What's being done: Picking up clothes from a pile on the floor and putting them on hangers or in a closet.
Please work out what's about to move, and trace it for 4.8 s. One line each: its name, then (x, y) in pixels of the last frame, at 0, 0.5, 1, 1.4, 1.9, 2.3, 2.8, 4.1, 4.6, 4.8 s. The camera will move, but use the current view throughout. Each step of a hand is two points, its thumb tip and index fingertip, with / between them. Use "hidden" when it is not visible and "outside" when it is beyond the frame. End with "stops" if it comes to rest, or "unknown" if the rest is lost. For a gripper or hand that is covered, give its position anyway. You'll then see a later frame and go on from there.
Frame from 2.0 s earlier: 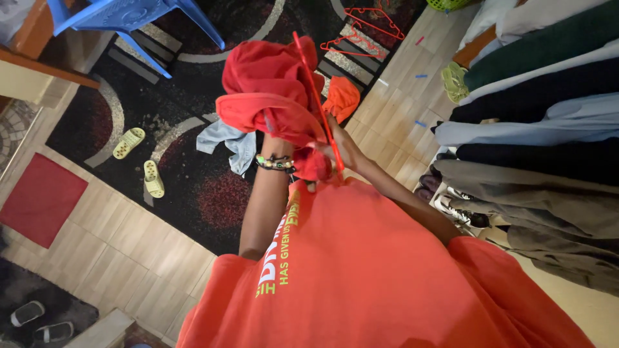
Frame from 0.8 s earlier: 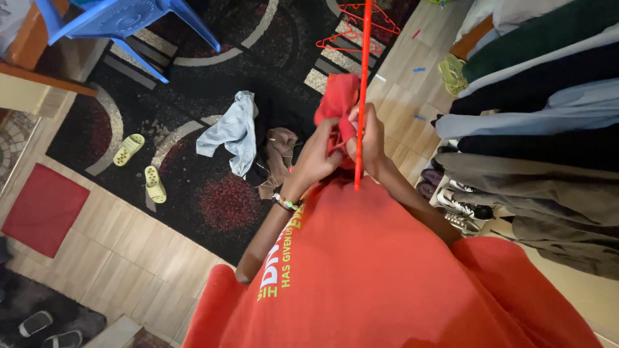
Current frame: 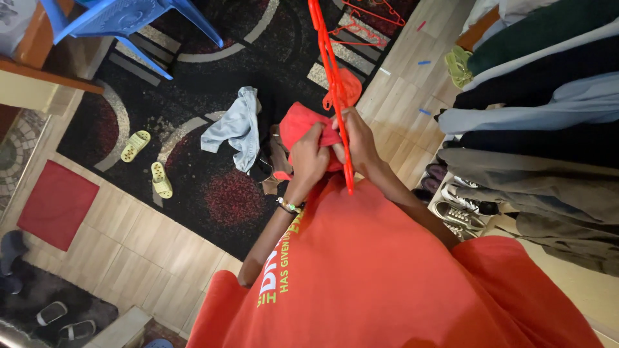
red shirt: (305, 126) (325, 120) (331, 128) (330, 116) (326, 138) (311, 133) (316, 107) (397, 65) (426, 62) (418, 64)
red plastic hanger: (334, 87) (363, 75) (374, 72) (383, 73) (388, 91) (408, 122) (387, 150) (446, 92) (488, 77) (493, 68)
left hand: (320, 145)/(324, 127) (340, 142)/(329, 132) (332, 133)/(321, 141) (342, 151)/(328, 131) (312, 118)/(315, 108) (295, 102)/(293, 93) (301, 88)/(297, 71) (385, 124)/(377, 99) (343, 111)/(347, 95) (338, 101)/(343, 86)
right hand: (335, 137)/(339, 126) (359, 123)/(357, 108) (370, 113)/(371, 100) (371, 105)/(376, 90) (370, 114)/(383, 102) (432, 129)/(424, 140) (392, 151)/(392, 161) (444, 50)/(419, 34) (504, 41)/(496, 8) (517, 44)/(526, 16)

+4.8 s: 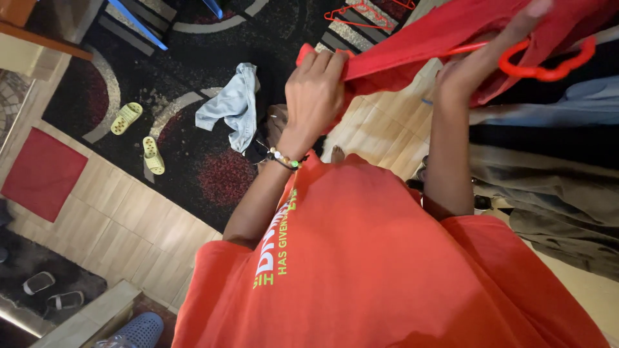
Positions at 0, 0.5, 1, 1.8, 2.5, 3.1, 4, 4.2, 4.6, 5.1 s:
red shirt: (426, 43) (376, 92) (293, 127) (341, 85) (337, 112) (364, 111) (362, 109) (366, 111) (366, 119) (365, 110)
red plastic hanger: (503, 56) (411, 72) (393, 66) (375, 64) (395, 106) (426, 104) (431, 98) (434, 98) (403, 111) (371, 132)
left hand: (338, 77)/(344, 60) (397, 63)/(396, 42) (372, 92)/(370, 61) (296, 119)/(295, 113) (298, 117)/(291, 108) (291, 107)/(293, 102) (287, 95)/(281, 79) (307, 109)/(300, 90) (354, 130)/(353, 103) (358, 135)/(359, 122)
right hand: (531, 30)/(544, 2) (396, 70)/(407, 61) (373, 72)/(372, 61) (391, 56)/(410, 53) (394, 112)/(419, 113) (437, 108)/(466, 113) (423, 91)/(447, 110) (424, 92)/(449, 109) (390, 110)/(407, 112) (354, 140)/(367, 132)

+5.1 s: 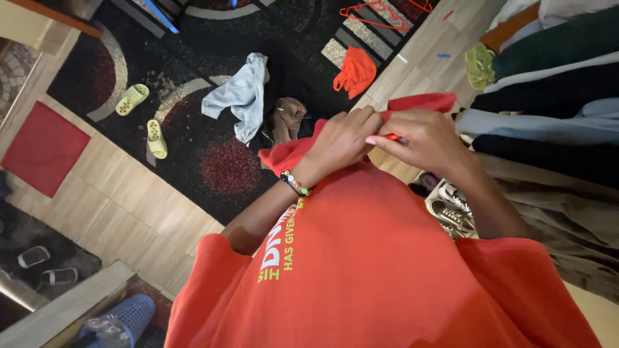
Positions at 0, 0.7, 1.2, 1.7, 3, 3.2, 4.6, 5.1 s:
red shirt: (385, 114) (370, 104) (337, 116) (344, 119) (309, 114) (308, 124) (204, 87) (178, 105)
red plastic hanger: (390, 137) (334, 144) (325, 153) (324, 158) (245, 155) (247, 158) hidden hidden
left hand: (375, 138)/(377, 125) (340, 144)/(336, 134) (338, 149)/(320, 151) (334, 149)/(318, 156) (277, 135)/(244, 144) (277, 136)/(242, 147) unknown
right hand: (372, 144)/(386, 136) (329, 156)/(336, 136) (346, 141)/(356, 120) (357, 130)/(366, 131) (376, 109)/(405, 67) (358, 121)/(389, 68) (373, 110)/(382, 104) (379, 74)/(382, 75)

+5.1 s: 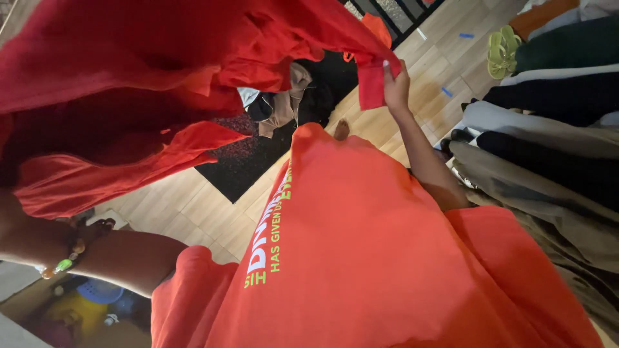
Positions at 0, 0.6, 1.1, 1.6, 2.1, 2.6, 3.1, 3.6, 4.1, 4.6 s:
red shirt: (164, 77) (173, 78) (287, 78) (355, 102) (312, 115) (331, 93) (352, 112) (351, 119) (354, 112) (376, 109)
red plastic hanger: hidden (36, 132) (255, 99) (302, 127) (350, 101) (404, 81) (426, 91) (414, 97) (422, 99) (481, 99)
right hand: (387, 61)/(390, 62) (393, 63)/(401, 46) (295, 116)/(302, 71) (264, 150)/(256, 117) (314, 108)/(310, 103) (368, 78)/(368, 81) (391, 84)/(393, 90) (381, 91)/(378, 100) (391, 96)/(388, 101) (446, 95)/(435, 99)

